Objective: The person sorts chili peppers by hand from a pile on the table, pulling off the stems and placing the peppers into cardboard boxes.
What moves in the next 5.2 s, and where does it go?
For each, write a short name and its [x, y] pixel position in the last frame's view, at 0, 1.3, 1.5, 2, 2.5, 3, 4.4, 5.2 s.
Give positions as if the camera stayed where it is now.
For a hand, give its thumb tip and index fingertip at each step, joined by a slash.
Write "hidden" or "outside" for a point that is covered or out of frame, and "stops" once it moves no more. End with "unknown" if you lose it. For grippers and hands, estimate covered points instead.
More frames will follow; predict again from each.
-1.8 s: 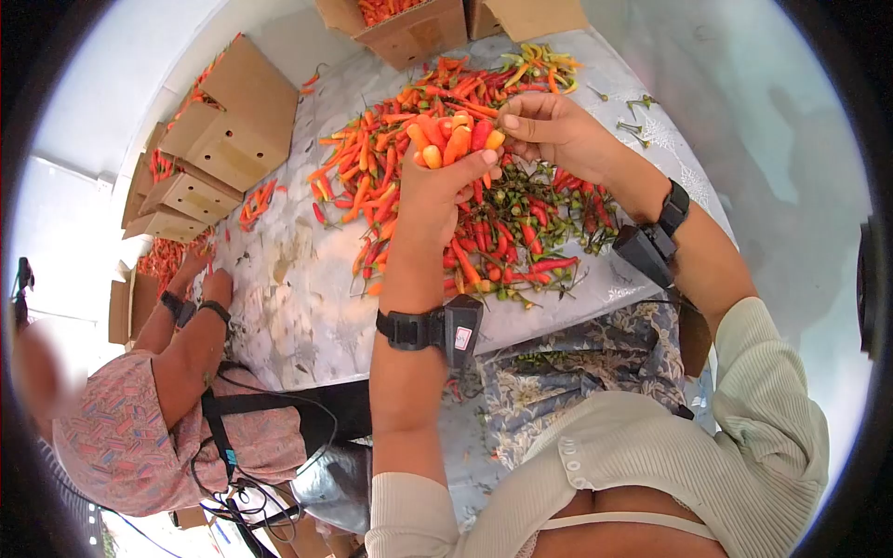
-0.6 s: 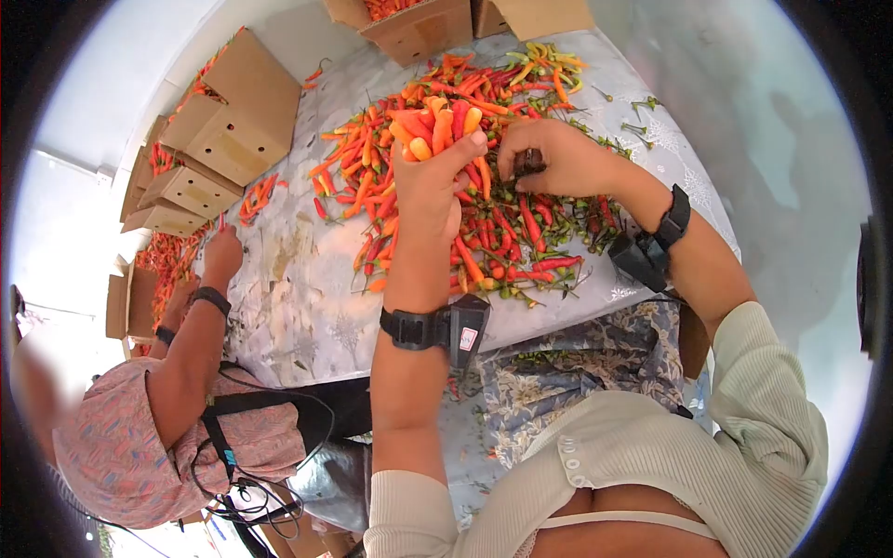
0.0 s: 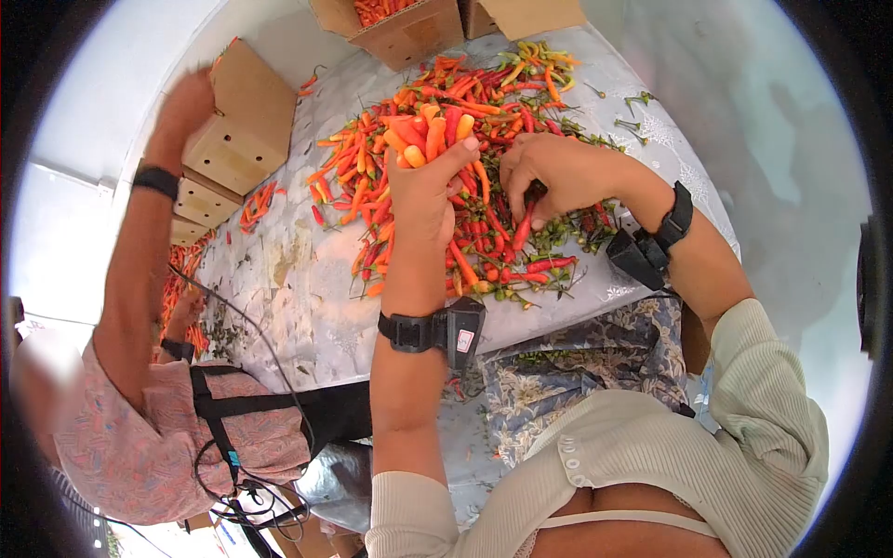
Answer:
large bunch of orange and red chili peppers: [427, 135] [445, 134] [442, 135] [434, 133] [319, 18] outside hidden hidden
left hand: [474, 141]/[445, 123] [487, 137]/[466, 123] [492, 141]/[467, 125] [480, 139]/[447, 121] outside outside [435, 140]/[427, 139] [475, 153]/[471, 135]
right hand: [536, 219]/[519, 209] [489, 127]/[490, 121] [491, 137]/[492, 131] [483, 149]/[494, 147] [497, 180]/[501, 168] [501, 182]/[497, 169] [482, 155]/[484, 140] [488, 145]/[491, 139]

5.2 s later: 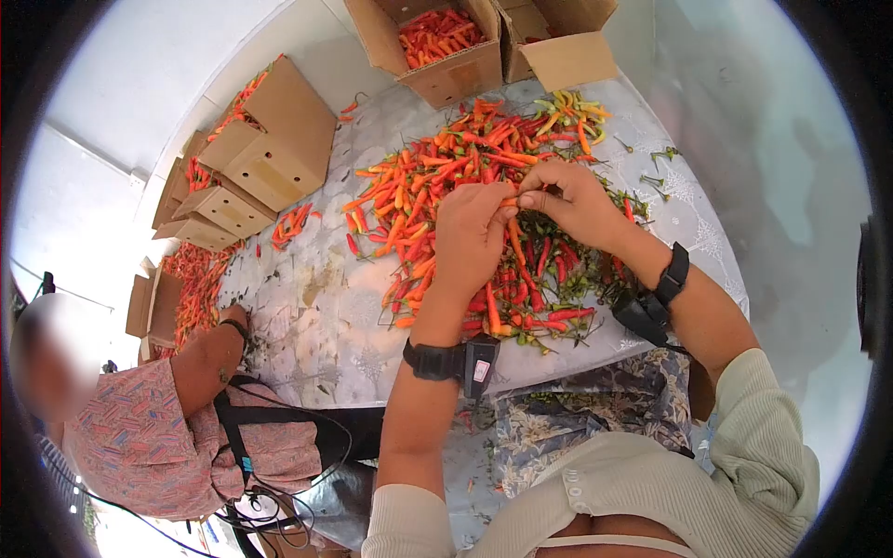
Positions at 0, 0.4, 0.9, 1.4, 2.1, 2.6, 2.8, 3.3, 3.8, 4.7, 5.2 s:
small bunch of orange chili peppers: [508, 202] [499, 195] [494, 198] [488, 201] [454, 191] [489, 203] [488, 202] [487, 204] [474, 196] [463, 200] [472, 204]
left hand: [511, 208]/[508, 190] [503, 193]/[500, 185] [472, 181]/[475, 185] [512, 202]/[492, 196] [466, 182]/[469, 182] [505, 194]/[505, 193] [507, 196]/[511, 192] [507, 201]/[509, 201] [489, 189]/[497, 188] [489, 187]/[481, 194] [508, 199]/[493, 196]
right hand: [522, 201]/[526, 194] [524, 181]/[522, 189] [520, 238]/[518, 210] [517, 198]/[512, 189] [521, 231]/[511, 208] [518, 205]/[526, 183] [517, 210]/[522, 193] [518, 202]/[521, 196] [531, 168]/[529, 167] [528, 229]/[527, 212] [519, 212]/[515, 193]

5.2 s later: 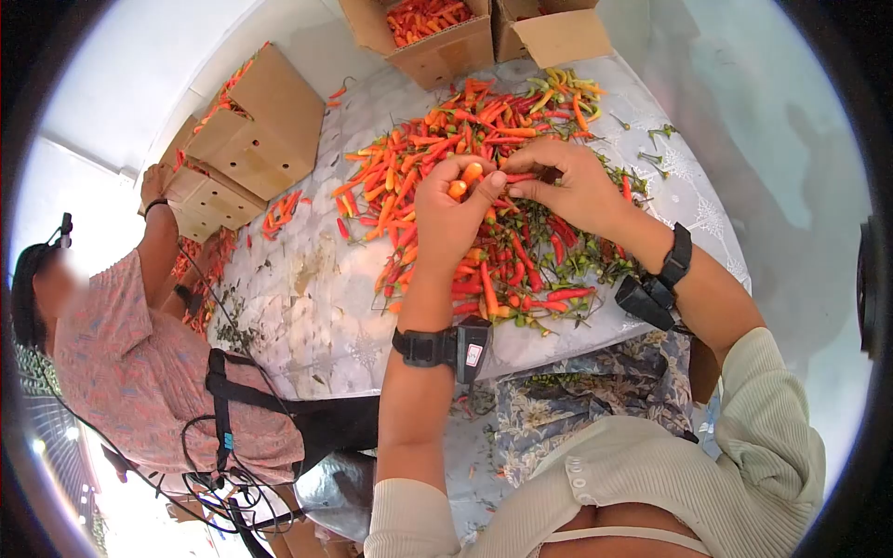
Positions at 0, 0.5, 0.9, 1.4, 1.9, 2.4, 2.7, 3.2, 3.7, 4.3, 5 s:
small bunch of orange chili peppers: [465, 180] [461, 182] [477, 187] [482, 185] [484, 184] [438, 172] [441, 174] [468, 182] [479, 185] [485, 184] [438, 168]
left hand: [503, 174]/[486, 172] [495, 173]/[486, 167] [507, 182]/[500, 173] [508, 180]/[503, 177] [507, 176]/[501, 174] [464, 155]/[458, 165] [465, 155]/[463, 169] [500, 167]/[486, 163] [505, 176]/[502, 166] [509, 180]/[508, 176] [459, 152]/[455, 155]
right hand: [514, 188]/[510, 168] [518, 171]/[519, 160] [517, 178]/[523, 172] [524, 177]/[530, 174] [524, 177]/[534, 172] [514, 214]/[512, 193] [513, 209]/[515, 195] [508, 195]/[517, 185] [517, 167]/[521, 162] [523, 170]/[532, 165] [510, 211]/[506, 187]

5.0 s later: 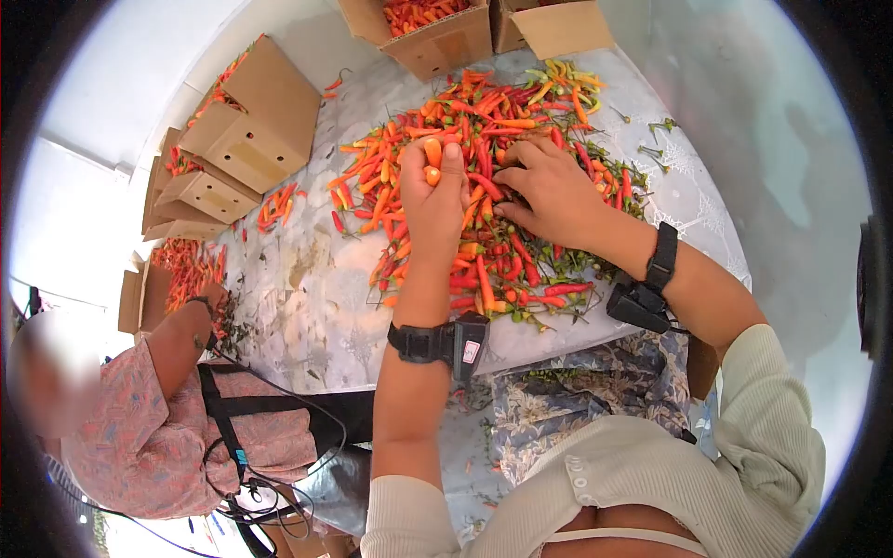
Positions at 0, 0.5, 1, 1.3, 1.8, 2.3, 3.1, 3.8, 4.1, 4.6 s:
small bunch of orange chili peppers: [433, 160] [431, 163] [471, 171] [473, 172] [476, 166] [448, 165] [459, 169] [465, 174] [478, 180] [485, 181]
curved red chili pepper: [486, 186] [486, 170] [497, 166] hidden hidden hidden hidden hidden hidden hidden
left hand: [454, 144]/[451, 147] [458, 144]/[450, 146] [503, 171]/[492, 167] [506, 174]/[499, 170] [497, 165]/[494, 160] [484, 159]/[464, 154] [492, 162]/[480, 153] [504, 175]/[487, 160] [508, 186]/[494, 169] [516, 192]/[504, 176]
right hand: [507, 204]/[503, 180] [511, 179]/[507, 160] [513, 166]/[516, 158] [513, 155]/[515, 161] [520, 142]/[522, 144] [525, 192]/[527, 178] [503, 191]/[514, 182] [517, 174]/[514, 155] [513, 175]/[507, 162] [521, 171]/[520, 164]

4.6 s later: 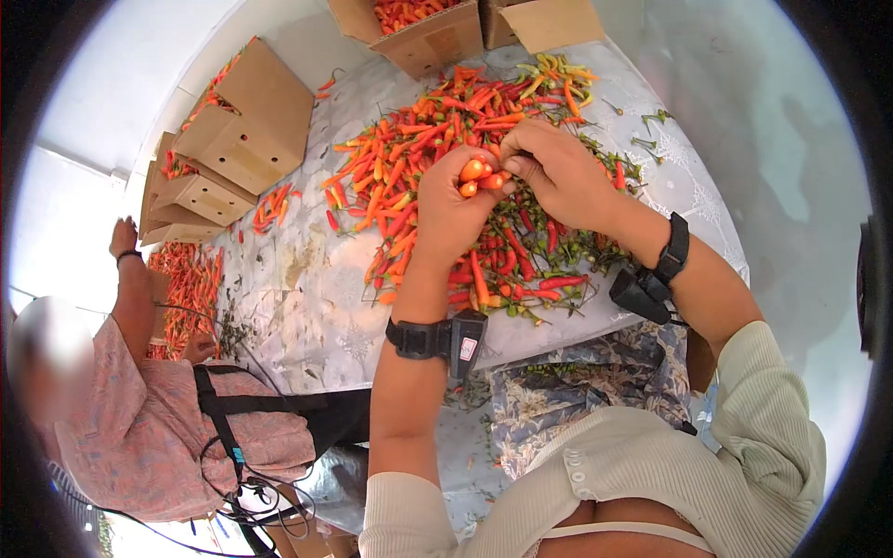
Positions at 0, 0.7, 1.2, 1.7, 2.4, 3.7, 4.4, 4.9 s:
small bunch of orange chili peppers: [477, 176] [448, 165] [441, 162] [432, 165] [447, 165] [427, 162] [438, 164] [440, 165]
long red chili pepper: hidden hidden hidden hidden hidden [489, 173] hidden outside
bright red chili pepper: hidden hidden hidden [470, 169] [488, 156] hidden hidden hidden
left hand: [508, 185]/[495, 170] [486, 155]/[465, 158] [474, 148]/[457, 154] [465, 148]/[463, 140] [487, 163]/[473, 156] [467, 162]/[445, 150] [476, 155]/[454, 165] [479, 156]/[458, 166]
right hand: [512, 164]/[511, 157] [525, 216]/[541, 201] [523, 178]/[535, 170] [504, 188]/[508, 174] [498, 166]/[506, 148] [499, 181]/[499, 164] unknown

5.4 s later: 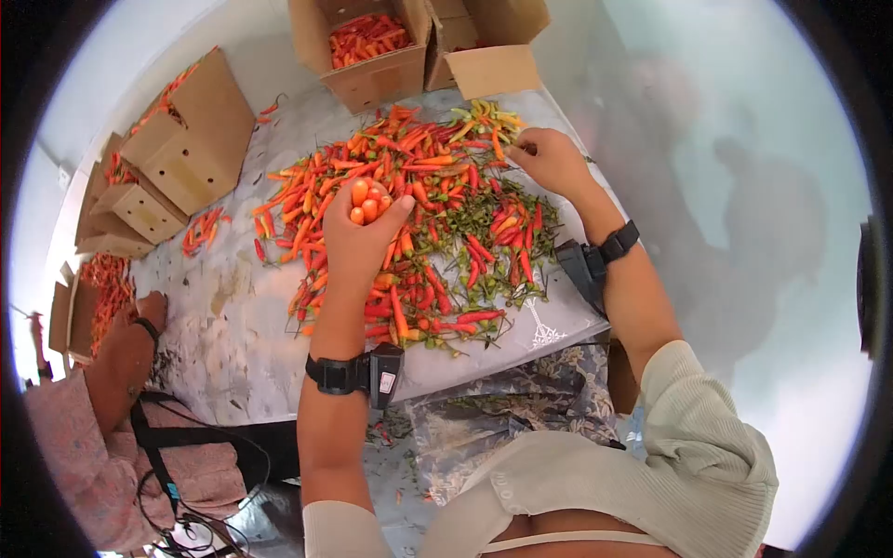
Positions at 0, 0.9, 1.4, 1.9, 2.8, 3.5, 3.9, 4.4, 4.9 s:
small bunch of orange chili peppers: [367, 201] [373, 201] [384, 205] [382, 206] [383, 205] [376, 201] [382, 203] [395, 212] [393, 216]
red chili pepper with green stem: hidden [469, 179] [452, 209] [556, 141] hidden hidden hidden hidden hidden
left hand: [407, 196]/[383, 199] [411, 194]/[392, 201] [421, 201]/[403, 199] [418, 202]/[401, 201] [419, 198]/[401, 198] [410, 191]/[396, 196] [422, 197]/[404, 195] [430, 205]/[421, 199] [425, 215]/[418, 213]
right hand: [511, 149]/[521, 150] [472, 159]/[469, 169] [448, 186]/[450, 187] [566, 124]/[560, 123] [691, 242]/[698, 235] [452, 180]/[451, 171] [439, 216]/[428, 200] [441, 226]/[444, 205] [446, 229]/[446, 210]

